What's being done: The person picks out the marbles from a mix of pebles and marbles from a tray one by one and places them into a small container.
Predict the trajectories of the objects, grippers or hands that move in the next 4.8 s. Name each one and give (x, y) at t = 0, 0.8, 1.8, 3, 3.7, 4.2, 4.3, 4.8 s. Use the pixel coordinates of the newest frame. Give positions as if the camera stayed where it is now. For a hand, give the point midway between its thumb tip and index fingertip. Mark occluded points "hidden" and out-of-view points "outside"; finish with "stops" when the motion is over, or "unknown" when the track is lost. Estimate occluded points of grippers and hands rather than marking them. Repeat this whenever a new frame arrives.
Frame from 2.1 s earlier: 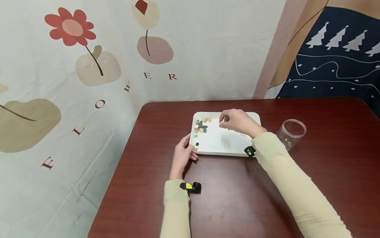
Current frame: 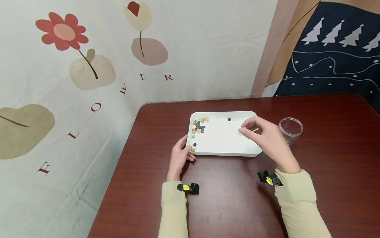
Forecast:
yellow-green glass marble: (240, 128) (268, 119) (299, 113) (289, 122) (289, 124) hidden hidden hidden
right hand: (237, 129) (262, 119) (293, 112) (286, 121) (286, 123) (286, 122) (286, 122) (288, 117)

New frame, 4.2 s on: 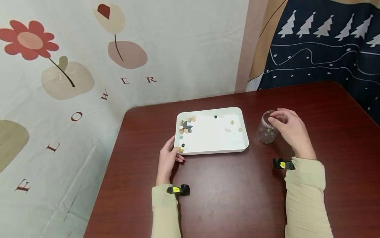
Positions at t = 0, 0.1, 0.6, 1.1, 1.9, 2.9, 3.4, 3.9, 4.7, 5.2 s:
right hand: (267, 116) (267, 116) (269, 112) (272, 108) (258, 108) (227, 121) (217, 126) (212, 122) (200, 114) (194, 115)

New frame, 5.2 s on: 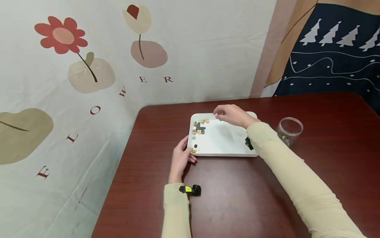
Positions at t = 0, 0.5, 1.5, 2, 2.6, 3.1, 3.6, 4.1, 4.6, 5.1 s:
dark glass marble: hidden hidden hidden hidden hidden (211, 126) (210, 123) (215, 121) (220, 119) (235, 114)
right hand: (210, 117) (205, 119) (198, 124) (200, 126) (206, 130) (205, 127) (206, 124) (209, 122) (214, 120) (229, 115)

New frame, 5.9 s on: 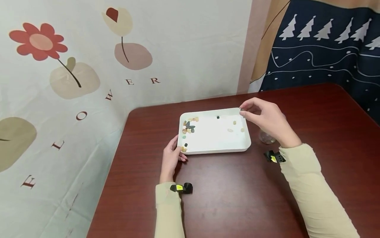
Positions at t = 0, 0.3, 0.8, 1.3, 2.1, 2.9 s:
dark glass marble: (242, 110) (252, 109) (267, 108) (273, 109) (279, 109) (274, 113)
right hand: (236, 110) (248, 110) (263, 108) (269, 108) (275, 108) (269, 113)

